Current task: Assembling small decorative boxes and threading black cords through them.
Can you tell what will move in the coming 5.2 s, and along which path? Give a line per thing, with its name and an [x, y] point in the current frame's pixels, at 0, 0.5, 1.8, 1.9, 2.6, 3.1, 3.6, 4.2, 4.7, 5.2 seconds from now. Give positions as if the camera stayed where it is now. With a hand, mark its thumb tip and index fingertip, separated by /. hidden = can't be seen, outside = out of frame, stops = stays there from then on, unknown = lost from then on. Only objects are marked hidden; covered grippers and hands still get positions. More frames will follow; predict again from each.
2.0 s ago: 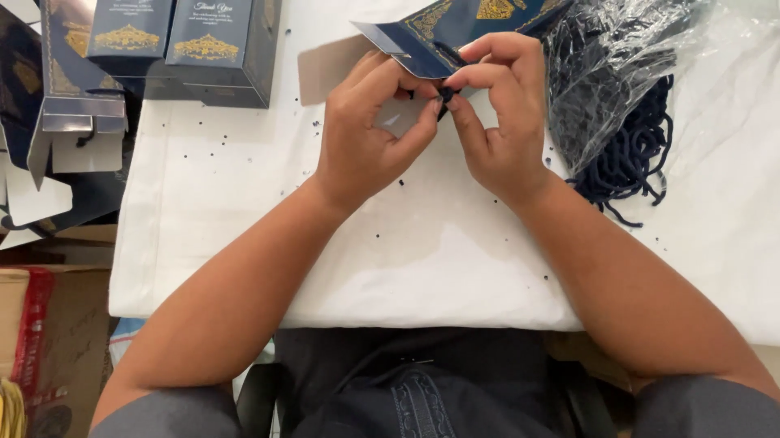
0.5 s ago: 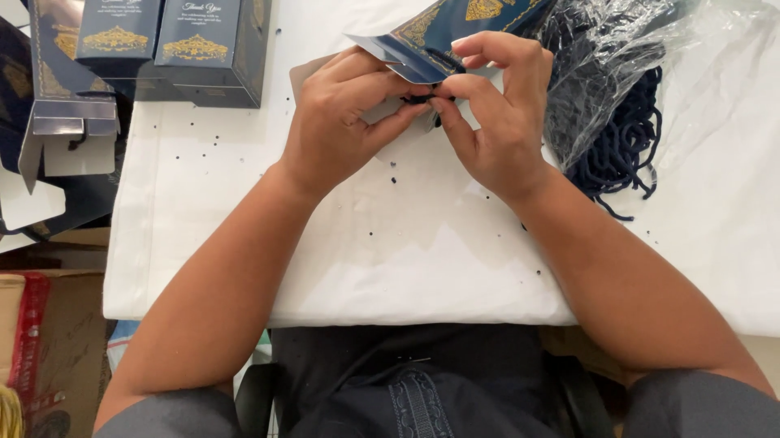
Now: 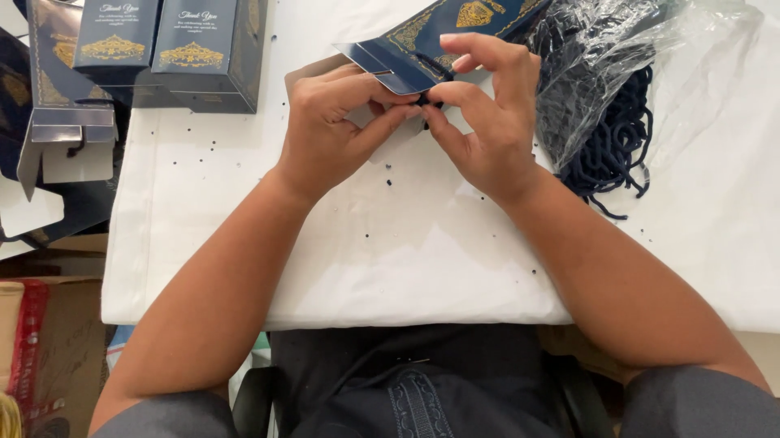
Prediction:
navy gift box with gold ornament: [441, 36] [438, 34] [448, 39] [447, 34] [445, 29] [445, 37] [449, 32] [446, 39] [446, 38] [440, 55]
short black cord: [424, 100] [421, 100] [416, 109] [417, 110] [416, 105] [409, 115] [411, 110] [418, 118] [416, 110] [413, 115]
left hand: [418, 105]/[406, 103] [406, 97]/[403, 100] [412, 108]/[407, 104] [416, 110]/[404, 107] [421, 109]/[417, 93] [413, 107]/[402, 110] [398, 107]/[398, 109] [409, 119]/[401, 122] [396, 108]/[390, 119] [377, 71]/[372, 52]
right hand: [429, 95]/[434, 99] [433, 95]/[432, 103] [421, 104]/[425, 99] [416, 102]/[419, 98] [429, 100]/[422, 95] [426, 105]/[421, 104] [431, 105]/[427, 105] [433, 112]/[428, 109] [436, 98]/[433, 105] [487, 82]/[506, 123]

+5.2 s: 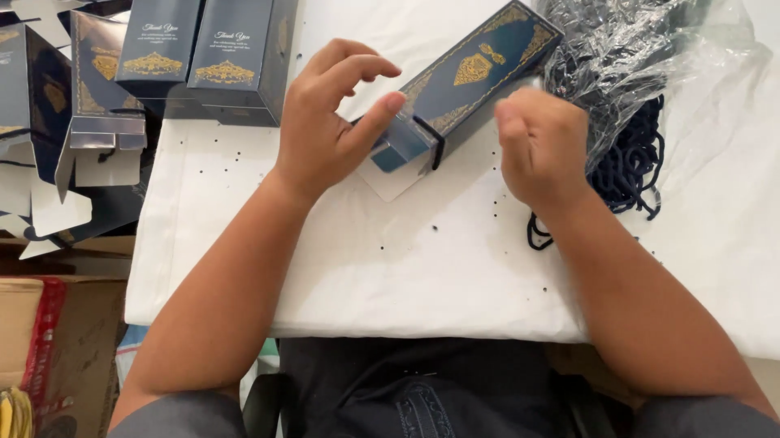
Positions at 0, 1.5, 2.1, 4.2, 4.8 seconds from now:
navy gift box with gold ornament: [461, 83] hidden outside hidden hidden
navy gift box with gold ornament: [240, 58] [240, 58] [240, 58] [225, 308] [408, 149]
left hand: [401, 96]/[396, 78] outside outside [210, 434]/[198, 421] [301, 155]/[320, 85]
right hand: [503, 108]/[520, 146] [453, 123]/[437, 128] [451, 124]/[439, 134] outside/[298, 23] outside/[524, 113]

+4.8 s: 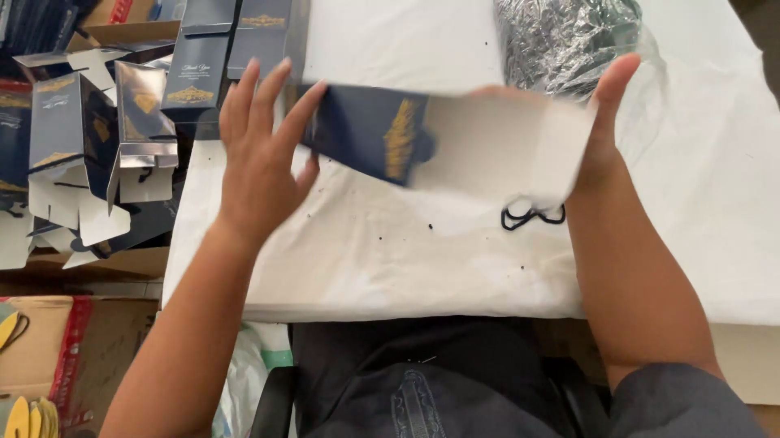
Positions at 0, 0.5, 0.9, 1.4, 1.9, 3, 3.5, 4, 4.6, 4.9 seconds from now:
navy gift box with gold ornament: [390, 136] [389, 114] [395, 77] [395, 77] [383, 69] [414, 87] [379, 63] [404, 89] stops
short black cord: hidden hidden hidden hidden hidden [466, 152] [452, 132] [450, 140] [448, 142] [444, 147]
left hand: [308, 150]/[322, 90] [334, 100]/[364, 81] [355, 102]/[353, 65] [453, 202]/[441, 199] [438, 199]/[384, 196] [396, 131]/[408, 123] [383, 118]/[392, 102] [410, 146]/[417, 141] [410, 153]/[423, 144] [404, 148]/[413, 131]
right hand: [630, 66]/[470, 100] [424, 173]/[422, 117] [461, 152]/[450, 109] [627, 98]/[625, 121] [578, 111]/[577, 117] [449, 141]/[443, 107] [447, 107]/[441, 105] [428, 127]/[427, 128] [431, 134]/[430, 137] [425, 135]/[427, 140]

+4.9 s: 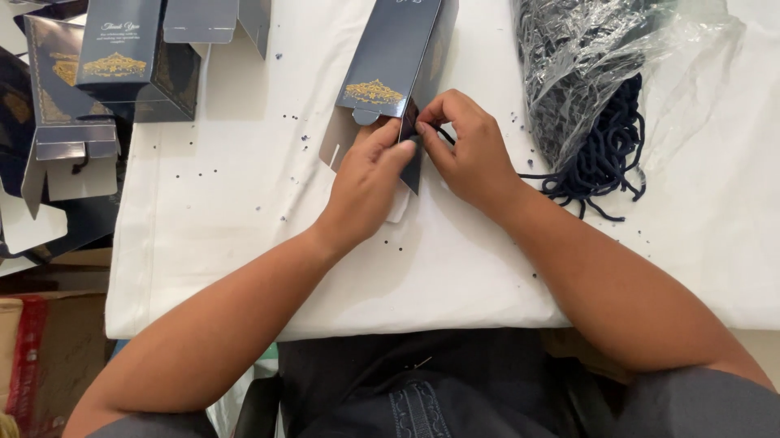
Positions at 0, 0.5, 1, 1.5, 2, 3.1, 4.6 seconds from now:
short black cord: [446, 135] [444, 136] [429, 138] [426, 141] [431, 144] [425, 137] [424, 135]
left hand: [398, 139]/[408, 114] [402, 132]/[411, 128] [401, 144]/[403, 145] [404, 146]/[399, 148] [403, 146]/[401, 145] [404, 142]/[399, 145] [407, 135]/[407, 137]
right hand: [423, 120]/[426, 126] [418, 120]/[422, 127] [418, 140]/[424, 140] [419, 139]/[424, 139] [426, 140]/[429, 145] [422, 133]/[426, 144] [419, 134]/[429, 141]

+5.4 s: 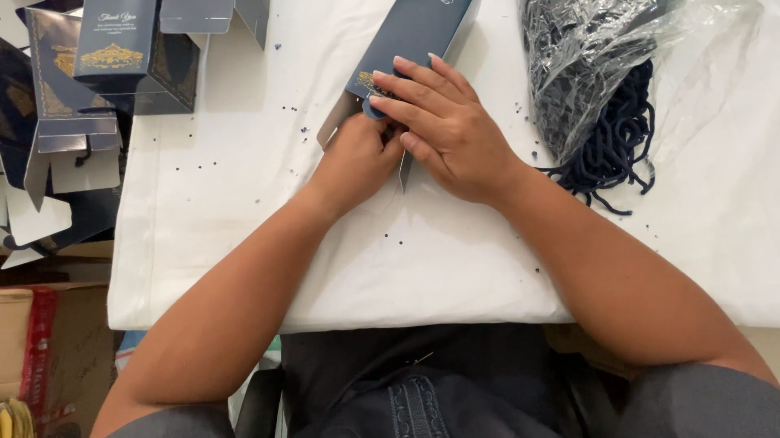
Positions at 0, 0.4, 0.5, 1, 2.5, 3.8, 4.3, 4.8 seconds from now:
navy gift box with gold ornament: [408, 55] [416, 66] [417, 65] [424, 59] [429, 73] stops
short black cord: [401, 138] [380, 146] [370, 132] [387, 127] [405, 132] [426, 131] [423, 130] [409, 126]
left hand: [399, 134]/[390, 155] [341, 156]/[316, 185] [316, 129]/[297, 160] [366, 99]/[379, 95] [387, 140]/[399, 64] [402, 125]/[407, 114] [398, 126]/[388, 137] [389, 128]/[377, 134]
right hand: [405, 130]/[375, 101] [405, 137]/[388, 112] [406, 137]/[391, 112] [405, 138]/[393, 120] [412, 138]/[414, 144] [422, 126]/[421, 124] [417, 125]/[429, 125] [421, 124]/[407, 120]

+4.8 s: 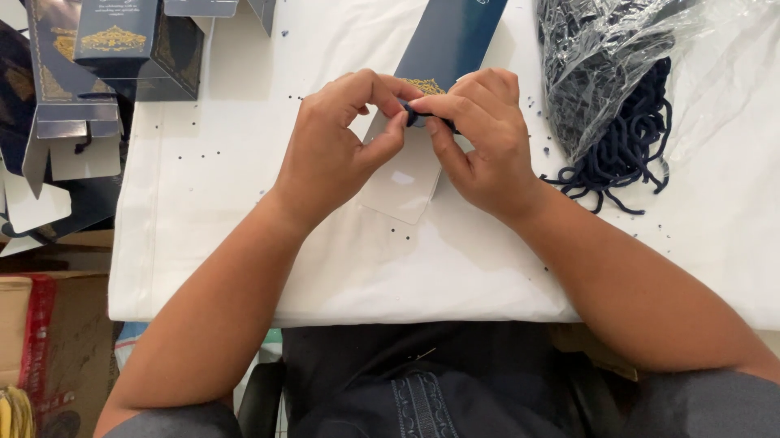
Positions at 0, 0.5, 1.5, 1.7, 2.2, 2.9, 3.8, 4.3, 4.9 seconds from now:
short black cord: [420, 116] [436, 117] stops
left hand: [399, 117]/[387, 123] [411, 109]/[405, 117] [413, 98]/[409, 106] [408, 96]/[404, 104] [409, 98]/[409, 106] [408, 106]/[409, 114] [432, 124]/[431, 97] [409, 106]/[413, 107] [419, 111]/[405, 101]
right hand: [433, 113]/[419, 109] [434, 117]/[435, 103] [430, 111]/[437, 108] [431, 109]/[433, 105] [432, 108]/[438, 105] [434, 116]/[436, 115] stops

